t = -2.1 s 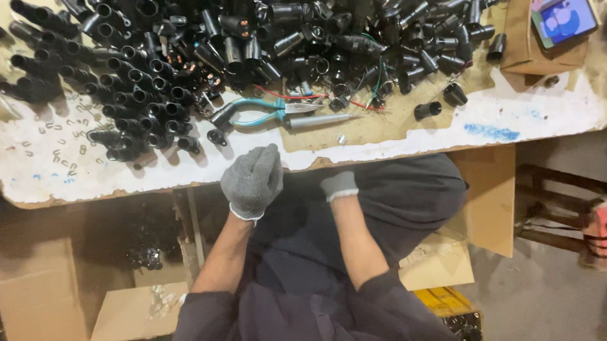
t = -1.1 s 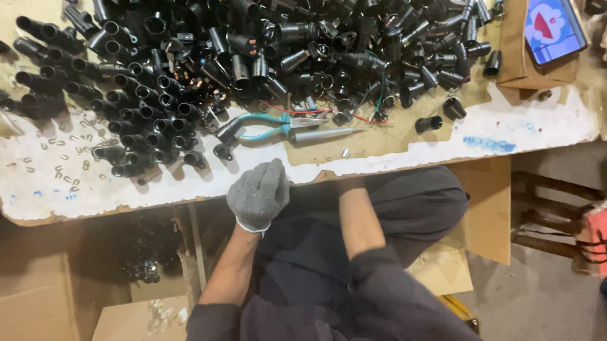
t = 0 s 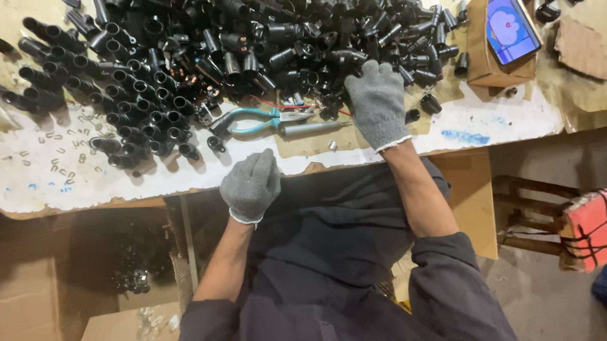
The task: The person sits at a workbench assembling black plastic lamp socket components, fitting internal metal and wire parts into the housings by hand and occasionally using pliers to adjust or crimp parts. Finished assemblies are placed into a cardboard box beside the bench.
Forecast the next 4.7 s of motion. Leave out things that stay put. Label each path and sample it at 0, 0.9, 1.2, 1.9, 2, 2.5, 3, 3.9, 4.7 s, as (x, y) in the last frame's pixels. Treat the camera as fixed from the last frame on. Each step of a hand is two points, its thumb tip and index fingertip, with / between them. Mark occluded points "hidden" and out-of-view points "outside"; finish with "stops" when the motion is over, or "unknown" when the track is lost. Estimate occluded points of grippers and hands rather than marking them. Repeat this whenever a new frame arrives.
silver screwdriver: (315, 127) (315, 127) (318, 132) (339, 173) (343, 173) (350, 164) (348, 165) (351, 166) hidden
black plastic socket housing: hidden (357, 142) (360, 149) (359, 151) (359, 149) (359, 151) (358, 153) (359, 158) (353, 148)
left hand: (271, 159)/(269, 150) (288, 149)/(288, 133) (296, 149)/(290, 140) (334, 196)/(321, 185) (341, 195)/(326, 183) (347, 179)/(339, 171) (347, 182)/(340, 167) (354, 173)/(345, 167) (350, 186)/(345, 161)
right hand: (353, 95)/(351, 85) (335, 139)/(349, 133) (337, 136)/(355, 139) (340, 132)/(356, 137) (342, 131)/(356, 138) (342, 130)/(355, 137) (343, 133)/(356, 143) (344, 146)/(354, 149) (343, 128)/(351, 141)

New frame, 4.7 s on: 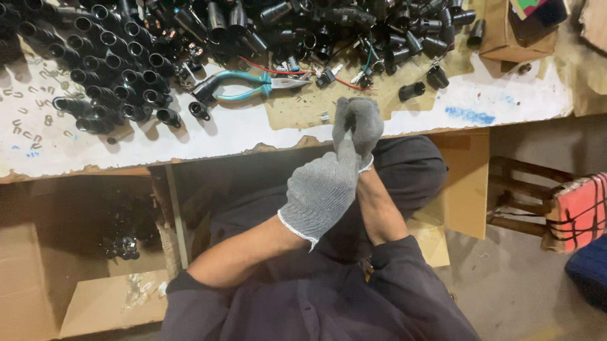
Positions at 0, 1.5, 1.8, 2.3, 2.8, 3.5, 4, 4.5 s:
silver screwdriver: hidden (306, 106) (305, 106) (302, 105) (304, 104) (307, 95) (294, 102) (295, 107)
black plastic socket housing: (350, 121) (385, 143) (378, 126) (313, 187) hidden hidden (361, 119) (352, 123)
small black socket insert with metal contact: hidden (355, 106) (355, 106) (312, 174) (320, 167) (336, 154) (346, 96) (340, 102)
left hand: (344, 162)/(340, 135) (298, 131)/(297, 111) (297, 132)/(295, 114) (289, 128)/(286, 112) (291, 130)/(289, 113) (296, 119)/(295, 99) (292, 114)/(289, 94) (295, 115)/(292, 90)
right hand: (341, 98)/(348, 113) (378, 125)/(390, 112) (372, 116)/(376, 106) (319, 164)/(314, 164) (299, 111)/(294, 114) (340, 154)/(338, 154) (348, 103)/(348, 99) (341, 91)/(344, 88)

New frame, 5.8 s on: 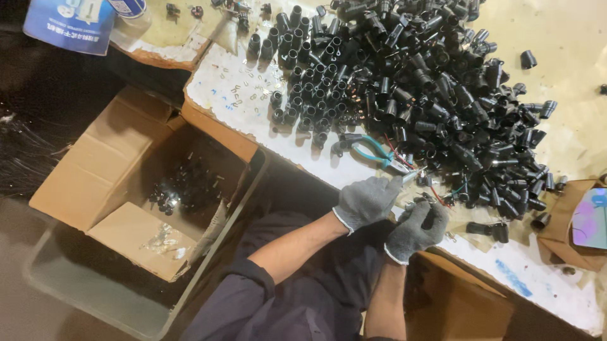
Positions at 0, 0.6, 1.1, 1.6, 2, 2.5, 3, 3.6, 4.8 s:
silver screwdriver: (406, 179) (406, 184) (409, 184) (406, 189) (399, 189) (398, 188) (399, 188) stops
black plastic socket housing: (428, 221) (405, 226) (385, 230) hidden hidden hidden hidden hidden hidden
left hand: (391, 194)/(394, 183) (339, 217)/(337, 210) (385, 206)/(394, 189) (385, 199)/(392, 188) (382, 197)/(389, 185) (384, 197)/(389, 186) (385, 196)/(392, 185) (388, 197)/(395, 186) (391, 198)/(394, 189)
right hand: (425, 203)/(424, 203) (324, 211)/(324, 201) (367, 219)/(376, 205) (450, 258)/(458, 246) outside outside (601, 224)/outside (470, 193)/(495, 183) (468, 224)/(453, 204)

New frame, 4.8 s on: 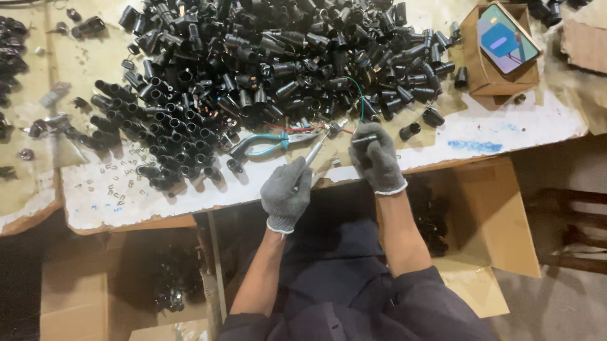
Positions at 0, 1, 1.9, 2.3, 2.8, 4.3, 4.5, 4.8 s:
silver screwdriver: (312, 154) (336, 173) (344, 173) (349, 175) (354, 178) hidden hidden hidden
black plastic socket housing: (364, 140) (354, 155) (346, 166) (339, 170) (360, 164) hidden hidden hidden
left hand: (308, 167)/(303, 158) (330, 183)/(327, 175) (346, 174)/(333, 180) (340, 176)/(330, 171) (350, 192)/(342, 175) (343, 190)/(343, 175) (345, 181)/(345, 180) (347, 167)/(333, 165)
right hand: (376, 142)/(358, 131) (334, 147)/(345, 140) (337, 159)/(343, 153) (335, 164)/(334, 155) (347, 151)/(354, 144) (354, 154)/(350, 148) (347, 158)/(347, 152) (343, 164)/(339, 152)

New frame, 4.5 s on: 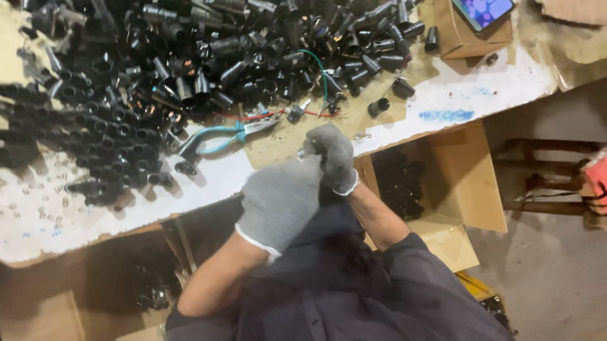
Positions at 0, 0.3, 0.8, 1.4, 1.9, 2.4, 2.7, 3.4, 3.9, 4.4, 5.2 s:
black plastic socket housing: hidden hidden hidden (331, 148) (330, 151) (333, 150) (331, 150) (318, 164) hidden hidden hidden
left hand: (310, 171)/(309, 169) (310, 155)/(295, 153) (308, 167)/(307, 170) (315, 193)/(308, 172) (310, 192)/(311, 164) (314, 197)/(315, 160) (315, 196)/(315, 162) (310, 163)/(303, 162) (308, 167)/(306, 166) (316, 184)/(313, 164) (314, 180)/(310, 162)
right hand: (313, 139)/(312, 132) (308, 147)/(301, 136) (304, 146)/(301, 131) (308, 133)/(328, 115) (308, 137)/(326, 123) (321, 135)/(328, 125) (312, 137)/(322, 129) (306, 153)/(306, 146) (300, 163)/(299, 149) (305, 148)/(306, 139) (309, 134)/(311, 132)

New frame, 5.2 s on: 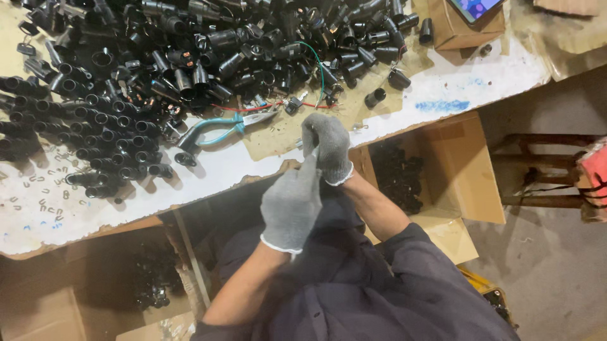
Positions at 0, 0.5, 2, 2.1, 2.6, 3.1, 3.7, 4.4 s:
silver screwdriver: (314, 154) (315, 157) hidden (315, 148) (278, 128) (277, 126) (279, 127) (285, 114)
black plastic socket housing: hidden (327, 137) hidden hidden (392, 136) (352, 165) (306, 198) hidden
left hand: (312, 171)/(308, 152) (310, 183)/(306, 162) (308, 158)/(307, 149) (306, 158)/(306, 141) (277, 149)/(272, 132) (277, 148)/(270, 134) (279, 144)/(270, 128) (275, 129)/(267, 115)
right hand: (307, 126)/(309, 124) (306, 123)/(326, 114) (297, 127)/(309, 120) (300, 122)/(313, 114) (381, 122)/(385, 120) (317, 126)/(320, 115) (286, 201)/(287, 177) (347, 132)/(350, 127)

